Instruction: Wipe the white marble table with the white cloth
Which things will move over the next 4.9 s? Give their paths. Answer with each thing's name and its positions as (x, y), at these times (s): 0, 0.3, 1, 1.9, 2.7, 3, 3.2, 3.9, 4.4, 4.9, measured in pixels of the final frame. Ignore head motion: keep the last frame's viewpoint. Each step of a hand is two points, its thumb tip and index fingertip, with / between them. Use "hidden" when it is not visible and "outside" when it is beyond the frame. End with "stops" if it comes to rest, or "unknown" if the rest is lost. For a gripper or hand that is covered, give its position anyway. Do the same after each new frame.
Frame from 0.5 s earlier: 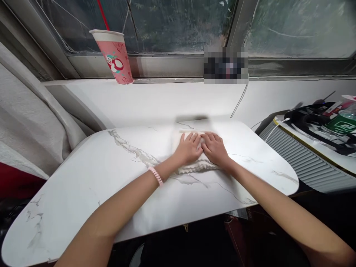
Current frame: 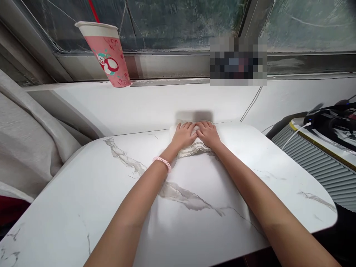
white cloth: (194, 139) (190, 137) (190, 179) (157, 181) (143, 144) (129, 146) (128, 150) outside (79, 201) (99, 153)
left hand: (196, 132)/(195, 126) (191, 130)/(192, 124) (196, 174)/(193, 158) (156, 171)/(161, 158) (142, 134)/(146, 129) (126, 137)/(130, 132) (126, 143)/(130, 136) outside/(50, 237) (80, 191)/(91, 173) (100, 147)/(106, 139)
right hand: (198, 130)/(195, 126) (194, 129)/(192, 125) (198, 167)/(194, 154) (162, 169)/(162, 156) (147, 136)/(148, 130) (131, 138)/(133, 133) (130, 143)/(132, 136) outside/(39, 243) (82, 192)/(85, 176) (99, 149)/(104, 141)

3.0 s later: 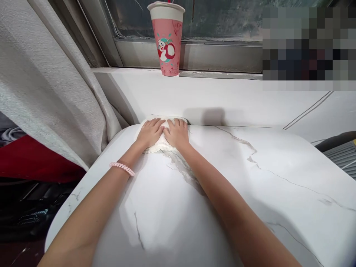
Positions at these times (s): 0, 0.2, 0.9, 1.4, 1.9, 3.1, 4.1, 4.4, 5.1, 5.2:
white cloth: (163, 136) (163, 139) (87, 259) (124, 178) (137, 137) (122, 219) (176, 136) (181, 135) (194, 201) (200, 212)
left hand: (163, 126)/(165, 121) (163, 132)/(165, 126) (92, 239)/(106, 205) (126, 170)/(132, 155) (139, 132)/(143, 125) (123, 206)/(128, 182) (178, 128)/(178, 123) (184, 127)/(184, 121) (198, 187)/(195, 167) (205, 202)/(200, 176)
right hand: (167, 128)/(168, 123) (167, 133)/(168, 126) (91, 253)/(102, 209) (129, 171)/(130, 156) (140, 134)/(142, 127) (125, 212)/(129, 185) (180, 130)/(178, 124) (188, 129)/(185, 123) (204, 189)/(198, 172) (211, 204)/(203, 181)

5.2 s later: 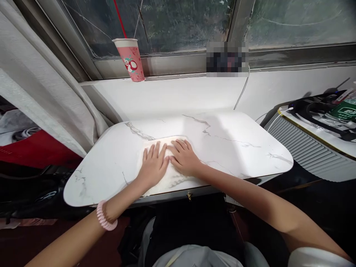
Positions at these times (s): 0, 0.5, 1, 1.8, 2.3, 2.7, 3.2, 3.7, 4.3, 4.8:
white cloth: (165, 165) (176, 163) (178, 125) (187, 138) (202, 173) (211, 160) (202, 127) (205, 122) (223, 140) (253, 159)
left hand: (167, 158)/(166, 145) (180, 155)/(176, 143) (178, 120)/(178, 114) (188, 132)/(187, 125) (209, 166)/(201, 152) (219, 154)/(213, 141) (205, 120)/(204, 114) (208, 116)/(207, 111) (228, 133)/(224, 126) (263, 154)/(254, 141)
right hand: (170, 157)/(167, 147) (181, 152)/(176, 144) (182, 119)/(178, 115) (191, 131)/(188, 125) (210, 163)/(201, 152) (217, 150)/(212, 143) (204, 117)/(203, 116) (209, 113)/(206, 112) (227, 129)/(224, 127) (261, 148)/(256, 144)

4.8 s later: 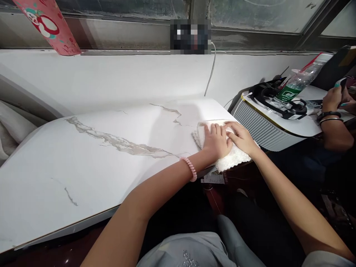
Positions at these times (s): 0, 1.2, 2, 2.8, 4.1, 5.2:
white cloth: (221, 145) (185, 108) (184, 129) (132, 152) (117, 135) (89, 136)
left hand: (230, 139)/(222, 127) (189, 99)/(187, 97) (187, 121)/(183, 113) (134, 144)/(134, 132) (118, 129)/(122, 120) (83, 125)/(94, 120)
right hand: (227, 133)/(223, 130) (188, 97)/(186, 97) (187, 114)/(183, 114) (134, 138)/(130, 135) (122, 122)/(120, 122) (86, 123)/(89, 122)

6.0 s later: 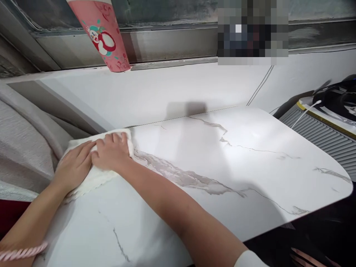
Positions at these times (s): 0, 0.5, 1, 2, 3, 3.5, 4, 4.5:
white cloth: (96, 163) (64, 257) (108, 191) (157, 205) (184, 134) (201, 143) (235, 197) (227, 151)
right hand: (93, 150)/(99, 143) outside/(62, 248) (112, 174)/(105, 167) (158, 190)/(153, 177) (188, 123)/(182, 121) (204, 133)/(196, 128) (241, 182)/(225, 167) (231, 137)/(222, 132)

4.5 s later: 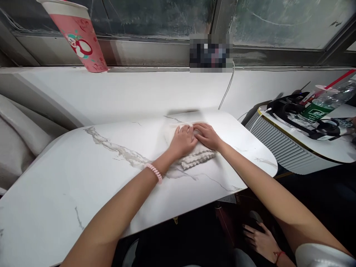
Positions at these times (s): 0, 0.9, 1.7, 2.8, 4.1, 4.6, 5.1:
white cloth: (192, 146) (191, 125) (229, 170) (222, 125) (217, 169) (199, 137) (184, 123)
left hand: (196, 137)/(194, 130) (192, 118)/(192, 114) (233, 162)/(228, 150) (225, 118)/(223, 114) (222, 163)/(218, 150) (202, 130)/(201, 123) (185, 115)/(187, 112)
right hand: (195, 134)/(190, 130) (195, 118)/(191, 114) (235, 158)/(228, 150) (228, 116)/(224, 113) (221, 157)/(214, 149) (203, 128)/(199, 125) (188, 114)/(185, 112)

